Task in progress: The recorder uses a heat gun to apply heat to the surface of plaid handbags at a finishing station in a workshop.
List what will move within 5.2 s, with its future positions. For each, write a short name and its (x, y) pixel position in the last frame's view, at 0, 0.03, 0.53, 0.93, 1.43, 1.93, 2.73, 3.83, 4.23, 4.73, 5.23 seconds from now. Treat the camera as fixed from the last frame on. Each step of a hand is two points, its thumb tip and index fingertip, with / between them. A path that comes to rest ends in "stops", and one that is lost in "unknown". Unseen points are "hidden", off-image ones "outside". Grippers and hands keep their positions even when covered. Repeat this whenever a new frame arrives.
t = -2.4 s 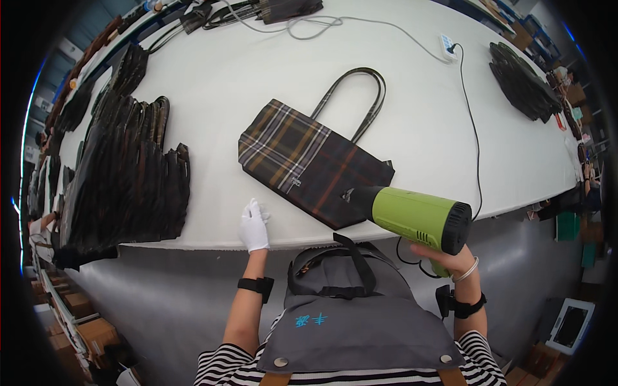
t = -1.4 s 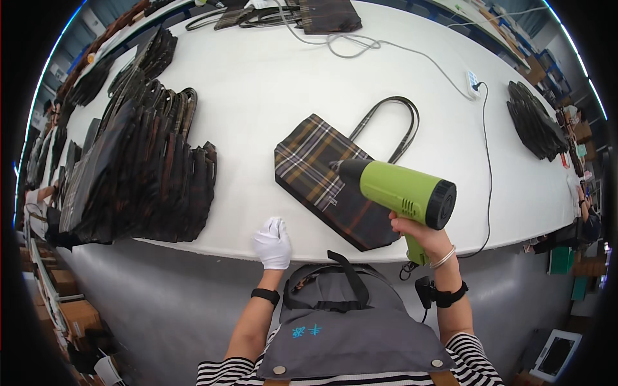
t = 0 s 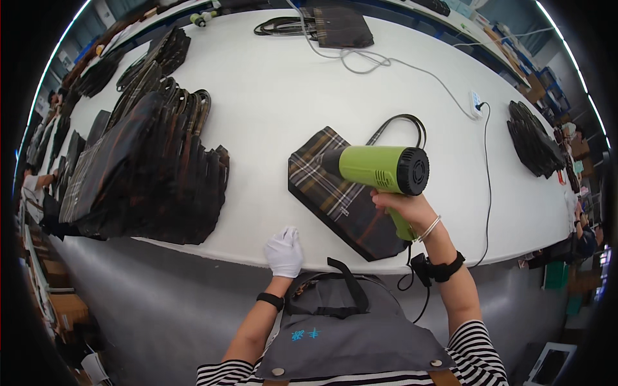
green heat gun: (377, 168) (383, 167) (452, 257) (489, 245) (529, 211) (498, 191) (482, 174) (469, 109) (474, 119) (471, 118) (466, 113)
left hand: (296, 235)/(294, 232) (296, 235)/(295, 232) (296, 235)/(294, 230) (306, 225)/(296, 222) (336, 231)/(314, 226) (350, 230)/(321, 226) (351, 232)/(336, 225) (348, 236)/(328, 228) (348, 237)/(328, 228) (349, 236)/(328, 227) (349, 231)/(327, 224)
right hand: (376, 202)/(374, 192) (380, 202)/(378, 191) (441, 287)/(443, 269) (474, 270)/(474, 259) (513, 222)/(504, 215) (489, 195)/(483, 193) (470, 190)/(468, 190) (463, 128)/(457, 126) (465, 134)/(460, 134) (462, 132)/(457, 134) (458, 131)/(461, 137)

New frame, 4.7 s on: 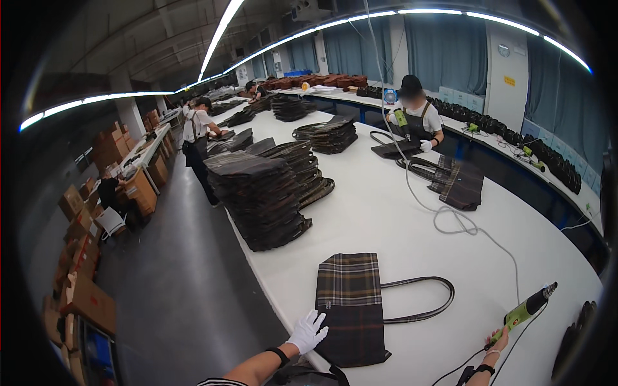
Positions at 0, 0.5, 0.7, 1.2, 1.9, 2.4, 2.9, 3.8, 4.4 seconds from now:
plaid tote bag: (351, 307) (351, 307) (350, 308) (363, 307) (322, 324) (319, 314) (320, 314) (298, 306) (286, 303)
black power cord: (454, 371) (454, 371) (454, 371) (454, 371) (454, 371) outside outside (429, 329) (434, 327)
left hand: (326, 329)/(321, 314) (329, 327)/(323, 311) (333, 324)/(319, 304) (352, 316)/(339, 317) (296, 323)/(295, 324) (295, 303)/(293, 305) (295, 302)/(297, 301) (274, 296)/(277, 294) (259, 293)/(256, 293)
right hand: (508, 326)/(503, 328) (509, 325)/(509, 333) (503, 325)/(512, 326) (423, 341)/(433, 337) outside outside outside (395, 340)/(396, 340) (443, 366)/(443, 368)

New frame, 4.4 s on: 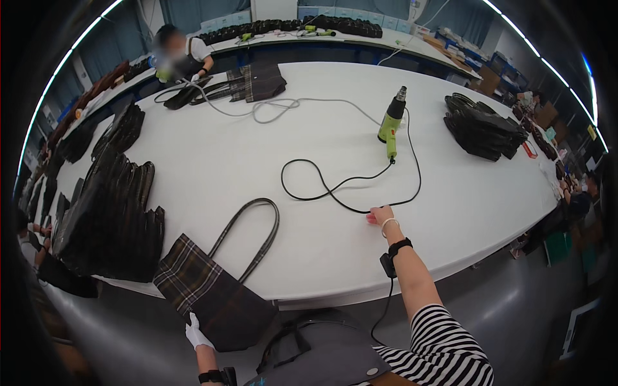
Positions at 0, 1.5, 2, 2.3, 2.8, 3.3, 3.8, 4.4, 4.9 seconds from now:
plaid tote bag: (212, 294) (222, 305) (225, 303) (228, 297) (214, 275) (165, 216) (163, 169) (78, 204) (97, 225)
left hand: (190, 313)/(189, 316) (212, 326)/(216, 330) (215, 329)/(219, 334) (219, 318)/(223, 317) (207, 288)/(213, 297) (126, 261)/(142, 253) (91, 202)/(106, 208) (51, 231)/(54, 226) (71, 258)/(84, 270)
right hand: (371, 209)/(373, 211) (384, 154)/(389, 156) (381, 144)/(389, 147) (391, 144)/(399, 139) (306, 283)/(308, 294) (244, 247)/(216, 258) (221, 204)/(214, 195) (85, 171)/(89, 160) (99, 181)/(101, 171)

